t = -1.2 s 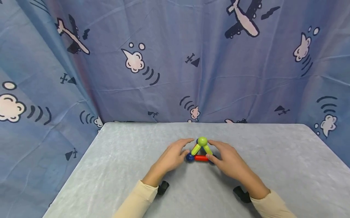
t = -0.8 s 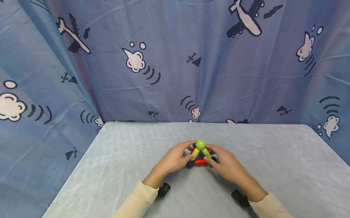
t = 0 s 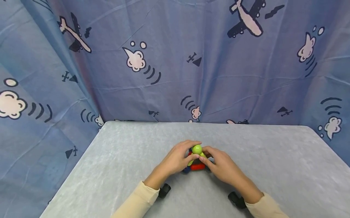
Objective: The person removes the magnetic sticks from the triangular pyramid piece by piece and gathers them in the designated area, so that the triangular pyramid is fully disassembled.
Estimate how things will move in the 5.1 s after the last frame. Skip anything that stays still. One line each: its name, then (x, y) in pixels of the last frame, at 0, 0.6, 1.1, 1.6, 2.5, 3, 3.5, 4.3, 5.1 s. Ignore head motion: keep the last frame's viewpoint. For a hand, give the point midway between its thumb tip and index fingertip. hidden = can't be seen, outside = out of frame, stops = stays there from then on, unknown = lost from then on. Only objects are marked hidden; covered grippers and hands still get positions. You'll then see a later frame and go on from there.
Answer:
lime green magnetic ball: (197, 150) (197, 150) (197, 150) (196, 148) (189, 146) (183, 146) (174, 151) (172, 153) (171, 158)
lime green magnetic stick: (191, 160) (191, 161) (191, 161) (192, 160) (190, 159) (186, 158) (182, 161) (180, 161) (180, 164)
lime green magnetic stick: hidden hidden hidden hidden hidden (189, 147) (183, 150) (182, 151) (181, 154)
lime green magnetic stick: (203, 157) (203, 157) (203, 158) (204, 158) (209, 155) (214, 154) (216, 155) (222, 158) (223, 162)
left hand: (206, 149) (206, 151) (206, 151) (205, 148) (198, 146) (192, 147) (182, 151) (180, 155) (179, 158)
right hand: (204, 155) (205, 155) (206, 155) (206, 156) (213, 153) (218, 152) (221, 154) (230, 160) (231, 165)

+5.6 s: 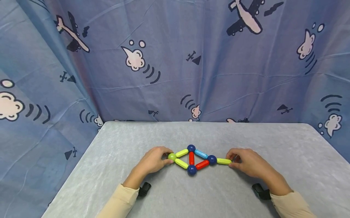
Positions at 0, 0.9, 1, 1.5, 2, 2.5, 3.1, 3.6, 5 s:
lime green magnetic stick: (182, 153) (182, 153) (182, 153) (185, 155) (185, 155) (186, 155) (186, 155) (185, 156) (189, 156)
lime green magnetic stick: (224, 161) (231, 165) stops
right hand: (233, 164) (220, 161) (212, 160) (189, 157) (186, 158) (187, 158) (188, 158) (186, 157) (192, 169)

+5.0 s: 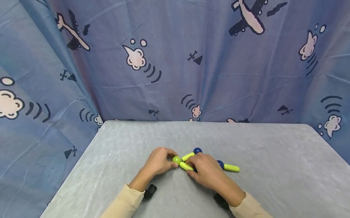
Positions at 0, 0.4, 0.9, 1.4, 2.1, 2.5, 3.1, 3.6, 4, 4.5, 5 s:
lime green magnetic ball: (177, 160) (177, 161) (173, 159) (174, 159) (174, 159) (174, 160) (174, 159) (173, 154) (171, 146) (172, 139) (174, 137)
left hand: (184, 161) (184, 161) (181, 159) (181, 159) (181, 159) (181, 159) (182, 158) (181, 154) (179, 146) (181, 138) (182, 136)
right hand: (192, 169) (192, 169) (193, 172) (193, 169) (193, 168) (207, 165) (224, 165) stops

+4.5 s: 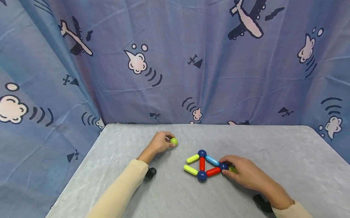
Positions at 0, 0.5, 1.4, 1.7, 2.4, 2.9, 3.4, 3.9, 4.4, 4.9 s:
lime green magnetic stick: (191, 170) (191, 170) (191, 170) (191, 170) (188, 174) (187, 179) (186, 177) (186, 176) (187, 177) (188, 179)
lime green magnetic stick: (234, 170) (234, 170) (234, 170) (234, 170) (234, 170) (231, 171) (231, 171) (241, 177) stops
left hand: (182, 141) (183, 139) (181, 139) (185, 156) (192, 173) (192, 179) (192, 178) (191, 177) (193, 178) (195, 179)
right hand: (225, 168) (225, 168) (225, 168) (226, 168) (223, 169) (223, 169) (223, 170) (222, 170) (207, 179) (205, 183)

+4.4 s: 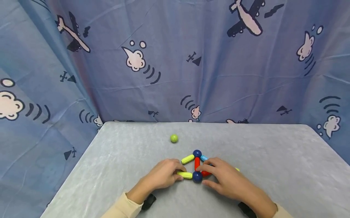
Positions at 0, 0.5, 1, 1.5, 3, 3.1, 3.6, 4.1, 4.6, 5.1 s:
lime green magnetic stick: (185, 175) (186, 177) (187, 177) (187, 177) (183, 177) (183, 177) (177, 171) (162, 157) (155, 152) (155, 150)
left hand: (190, 175) (192, 177) (192, 177) (192, 177) (188, 177) (188, 177) (182, 171) (168, 157) (161, 153) (161, 150)

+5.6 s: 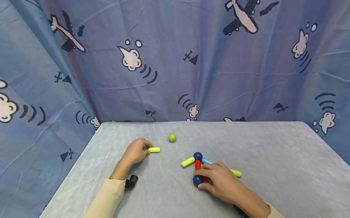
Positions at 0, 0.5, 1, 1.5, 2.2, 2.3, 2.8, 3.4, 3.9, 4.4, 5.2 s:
left hand: (158, 150) (158, 150) (166, 148) (164, 149) (194, 162) (196, 163) (196, 163) (195, 163) (194, 162) stops
right hand: (201, 182) (202, 182) (202, 183) (202, 182) (202, 181) (202, 180) (204, 161) (201, 155) stops

